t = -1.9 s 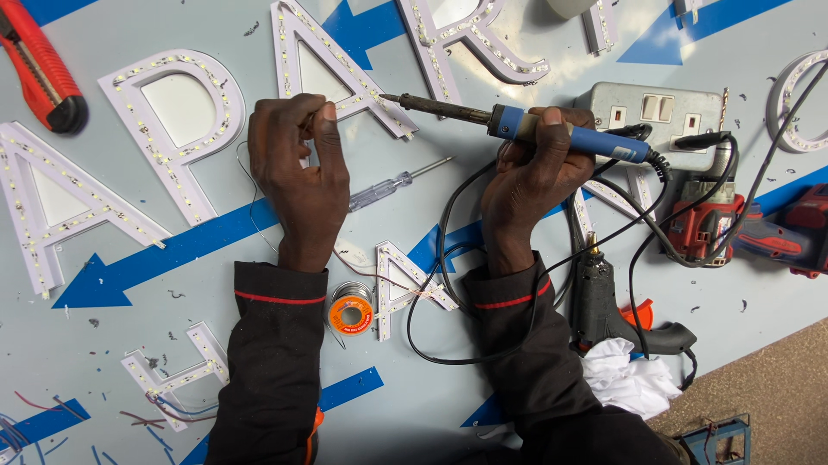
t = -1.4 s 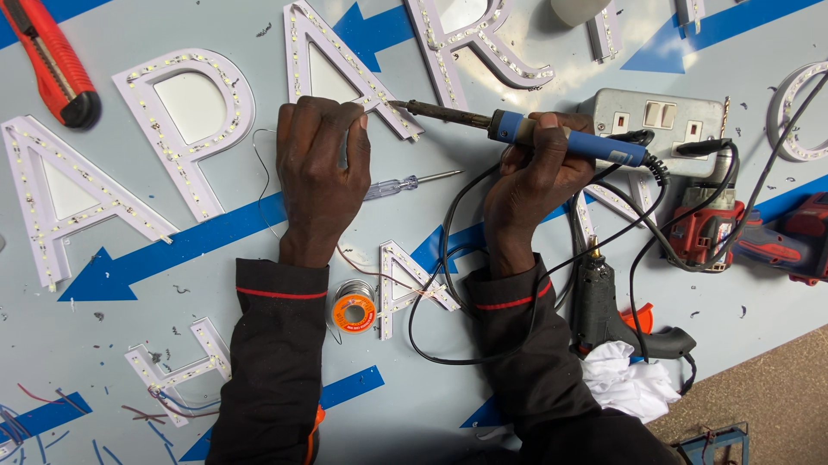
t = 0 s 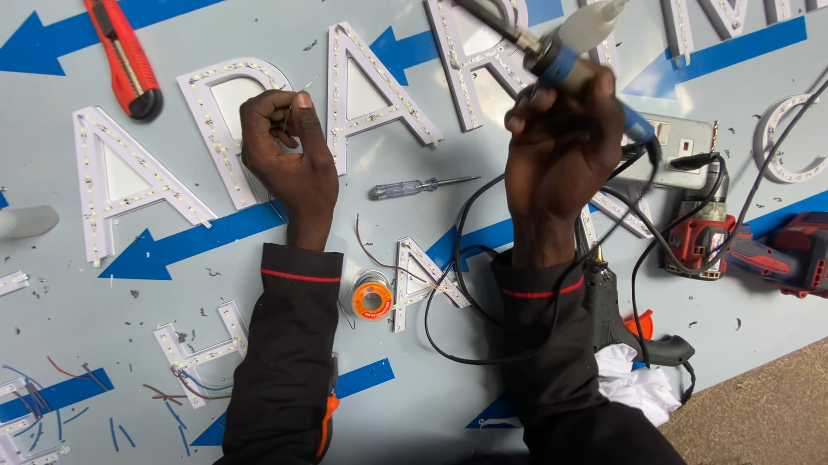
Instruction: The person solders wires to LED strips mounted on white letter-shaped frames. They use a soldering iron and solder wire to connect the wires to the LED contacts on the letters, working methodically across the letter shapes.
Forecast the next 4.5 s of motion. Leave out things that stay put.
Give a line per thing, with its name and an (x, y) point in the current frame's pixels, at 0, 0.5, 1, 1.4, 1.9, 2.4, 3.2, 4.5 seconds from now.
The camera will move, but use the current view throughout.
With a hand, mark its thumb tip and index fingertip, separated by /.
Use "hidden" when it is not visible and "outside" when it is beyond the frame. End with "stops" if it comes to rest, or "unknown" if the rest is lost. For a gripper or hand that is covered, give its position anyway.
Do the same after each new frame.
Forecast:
blue soldering iron: (556, 62) (461, 73) (451, 77) (441, 77) stops
thin piece of solder wire: (298, 96) (235, 154) (240, 160) (240, 162) (241, 164) (243, 161) (253, 170) (256, 177)
left hand: (301, 99)/(301, 103) (306, 105)/(309, 114) (303, 105)/(306, 114) (306, 106)/(306, 116) (306, 108)/(306, 120) (307, 108)/(307, 120) (309, 109)/(307, 121) (315, 110)/(312, 119)
right hand: (606, 83)/(579, 73) (499, 50)/(495, 79) (484, 54)/(479, 76) (473, 52)/(465, 74) stops

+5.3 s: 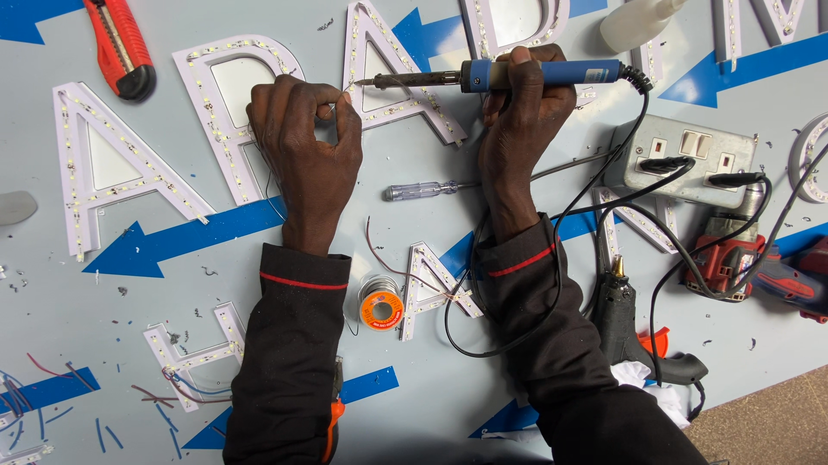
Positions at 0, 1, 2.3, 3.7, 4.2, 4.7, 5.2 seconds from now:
blue soldering iron: (480, 75) (479, 75) (478, 72) (480, 70) (482, 71) (511, 50) (621, 160)
left hand: (338, 96)/(336, 105) (336, 99)/(338, 107) (340, 95)/(340, 99) (332, 107)/(335, 100) (323, 106)/(333, 100) (308, 95)/(318, 91) (313, 195)/(312, 176)
right hand: (522, 52)/(515, 73) (520, 52)/(513, 74) (522, 51)/(512, 73) (524, 49)/(514, 73) (525, 48)/(511, 72) (560, 39)/(543, 58) (714, 193)/(658, 159)

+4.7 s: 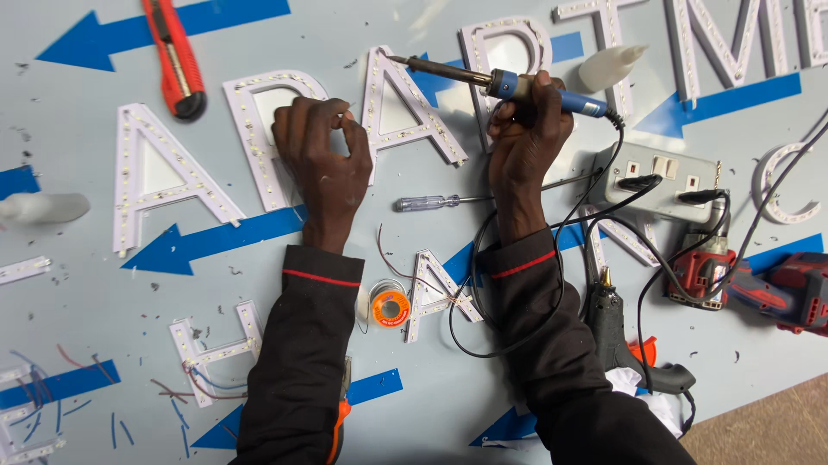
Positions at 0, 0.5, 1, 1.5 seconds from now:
blue soldering iron: (505, 85) (594, 166) (463, 368) outside
left hand: (339, 117)/(347, 113) (340, 195)/(341, 179) (220, 454)/(224, 437) outside
right hand: (544, 77)/(531, 93) (667, 192)/(623, 167) (530, 381)/(487, 355) outside

